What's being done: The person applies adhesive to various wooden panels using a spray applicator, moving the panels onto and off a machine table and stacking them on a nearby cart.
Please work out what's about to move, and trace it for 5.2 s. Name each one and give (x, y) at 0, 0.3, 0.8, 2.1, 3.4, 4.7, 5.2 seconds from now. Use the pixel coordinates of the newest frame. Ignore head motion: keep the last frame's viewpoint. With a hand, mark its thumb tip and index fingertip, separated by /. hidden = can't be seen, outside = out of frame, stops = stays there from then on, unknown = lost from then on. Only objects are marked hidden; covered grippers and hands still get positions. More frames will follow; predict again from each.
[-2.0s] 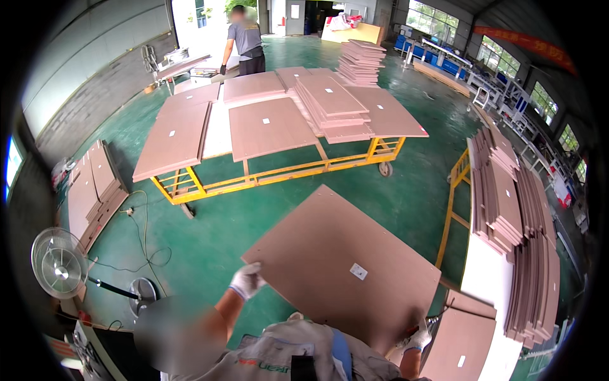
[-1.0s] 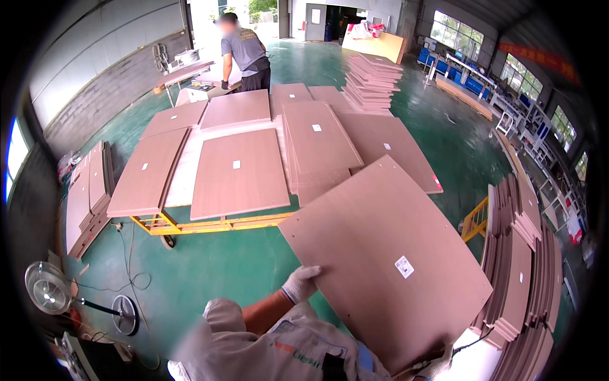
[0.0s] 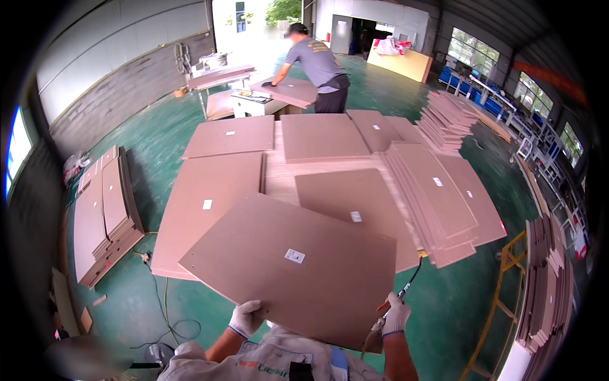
spray gun with thin nozzle and hose: (402, 293) (328, 204) (330, 235) (305, 326) hidden hidden hidden
brown wooden panel with white label: (297, 262) (229, 183) (215, 144) (224, 128) hidden hidden hidden
left hand: (260, 302)/(264, 291) (211, 222)/(212, 219) (208, 168)/(207, 168) (241, 211)/(236, 201) outside unknown
right hand: (392, 294)/(390, 301) (324, 206)/(323, 213) (323, 238)/(322, 244) (306, 327)/(314, 328) unknown

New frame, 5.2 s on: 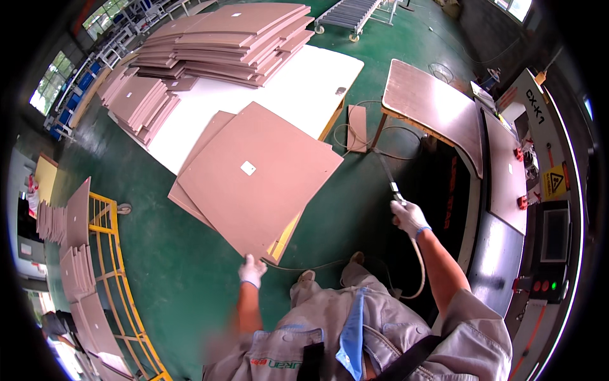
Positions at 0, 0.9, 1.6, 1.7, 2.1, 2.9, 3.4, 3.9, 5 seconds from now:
spray gun with thin nozzle and hose: (397, 195) (421, 336) (433, 361) (434, 361) (444, 363) (461, 315) (470, 280) (452, 282) (458, 265)
brown wooden panel with white label: (252, 175) (404, 284) (480, 325) (481, 323) (481, 315) (484, 306) stops
left hand: (247, 253)/(254, 257) (324, 222)/(317, 231) (429, 311)/(450, 310) (429, 310)/(449, 310) (439, 309)/(454, 310) (486, 231)/(490, 221) (479, 211)/(483, 202) (475, 205)/(471, 198) (469, 203)/(465, 203)
right hand: (392, 203)/(393, 213) (413, 334)/(401, 335) (430, 360)/(422, 361) (432, 360)/(424, 360) (446, 358)/(439, 360) (460, 316)/(453, 323) (469, 276)/(458, 287) (451, 277)/(441, 287) (457, 263)/(447, 276)

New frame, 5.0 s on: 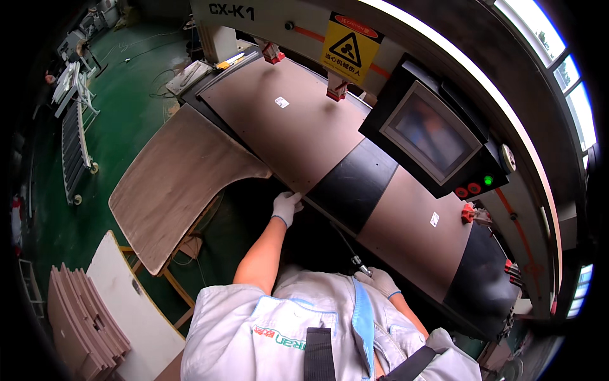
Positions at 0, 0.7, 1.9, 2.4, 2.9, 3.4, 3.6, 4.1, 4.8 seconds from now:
spray gun with thin nozzle and hose: (361, 265) (368, 181) outside outside outside outside hidden outside outside
brown wooden panel with white label: (281, 116) (279, 181) outside outside outside outside hidden outside hidden
left hand: (298, 193)/(296, 193) (257, 263)/(266, 263) outside outside outside outside outside outside outside
right hand: (357, 274)/(365, 278) (363, 189)/(369, 198) outside outside outside outside unknown

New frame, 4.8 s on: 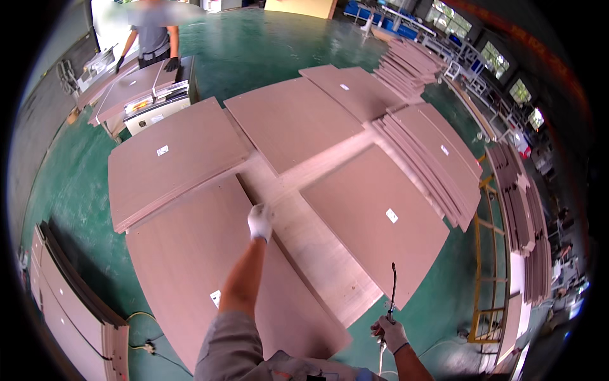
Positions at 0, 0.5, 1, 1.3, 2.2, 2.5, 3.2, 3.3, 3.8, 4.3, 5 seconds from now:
spray gun with thin nozzle and hose: (389, 315) (400, 358) (414, 362) (394, 340) (278, 249) (280, 252) (276, 250) (272, 249) (258, 248) (434, 375) outside
brown wooden panel with white label: (171, 157) (171, 157) (171, 157) (171, 157) (161, 156) (158, 163) (164, 169) (156, 174) (140, 181) (140, 181) hidden
long brown wooden panel with white label: (217, 276) (221, 288) (214, 284) (228, 296) (232, 293) (232, 293) (232, 293) (232, 293) (232, 293) (232, 293) hidden
left hand: (263, 202)/(263, 202) (296, 327)/(297, 329) (253, 362)/(259, 354) (286, 372)/(294, 372) (130, 214)/(127, 206) (120, 225)/(117, 215) (118, 231)/(120, 231) (111, 236)/(114, 235) (154, 261)/(134, 253) (319, 326)/(312, 311) (444, 326)/(438, 323)
right hand: (382, 316)/(378, 324) (394, 363)/(392, 369) (408, 364)/(406, 369) (390, 347)/(389, 349) (276, 261)/(281, 269) (278, 263)/(282, 271) (275, 262)/(280, 270) (271, 263)/(277, 270) (254, 261)/(260, 269) (418, 376)/(414, 378) outside

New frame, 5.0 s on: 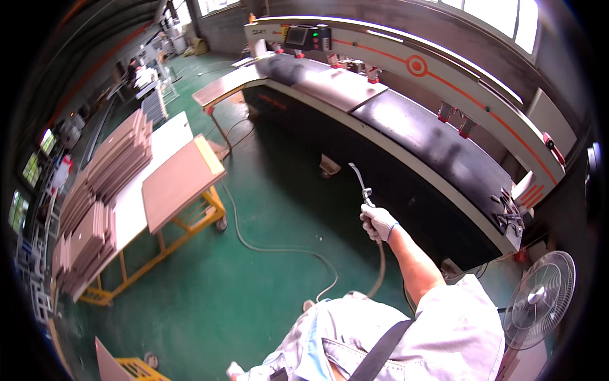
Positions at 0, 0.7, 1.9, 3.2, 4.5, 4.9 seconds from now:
spray gun with thin nozzle and hose: (367, 197) (382, 130) (354, 104) (347, 89) (272, 90) (220, 116)
brown wooden panel with white label: (343, 87) (343, 87) (316, 90) (331, 85) (323, 81) (323, 81)
left hand: (234, 350)/(238, 356) (332, 139)/(331, 146) (280, 114)/(277, 113) (311, 110)/(315, 100) (223, 178)/(218, 189) (226, 181)/(205, 196)
right hand: (362, 208)/(365, 220) (378, 138)/(380, 144) (348, 107)/(349, 113) (343, 90)/(348, 95) (273, 91)/(279, 91) (224, 113)/(230, 112)

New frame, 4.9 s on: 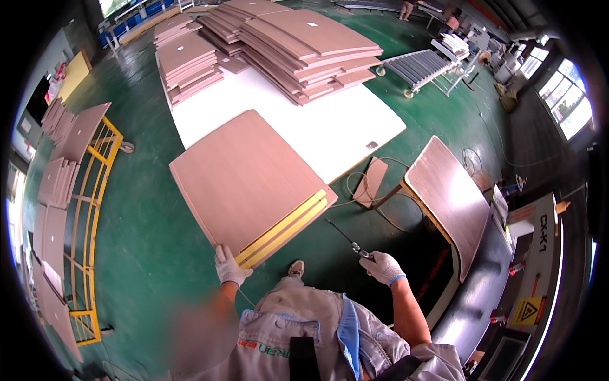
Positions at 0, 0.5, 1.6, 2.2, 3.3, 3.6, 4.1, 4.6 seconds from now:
spray gun with thin nozzle and hose: (362, 251) (344, 202) (437, 284) (440, 310) (436, 339) (458, 303) (458, 273) (453, 281)
brown panel with two yellow strips: (247, 186) (244, 180) (417, 222) (474, 274) stops
left hand: (250, 270)/(222, 245) (214, 250)/(219, 258) (338, 188)/(333, 198) (422, 263)/(442, 255) (446, 265)/(462, 260) (445, 265)/(461, 261) (441, 248)/(456, 242) unknown
right hand: (364, 262)/(370, 268) (340, 206)/(345, 218) (430, 280)/(423, 286) (442, 304)/(432, 301) (440, 333)/(430, 326) (457, 300)/(445, 299) (456, 269)/(446, 273) (453, 279)/(439, 283)

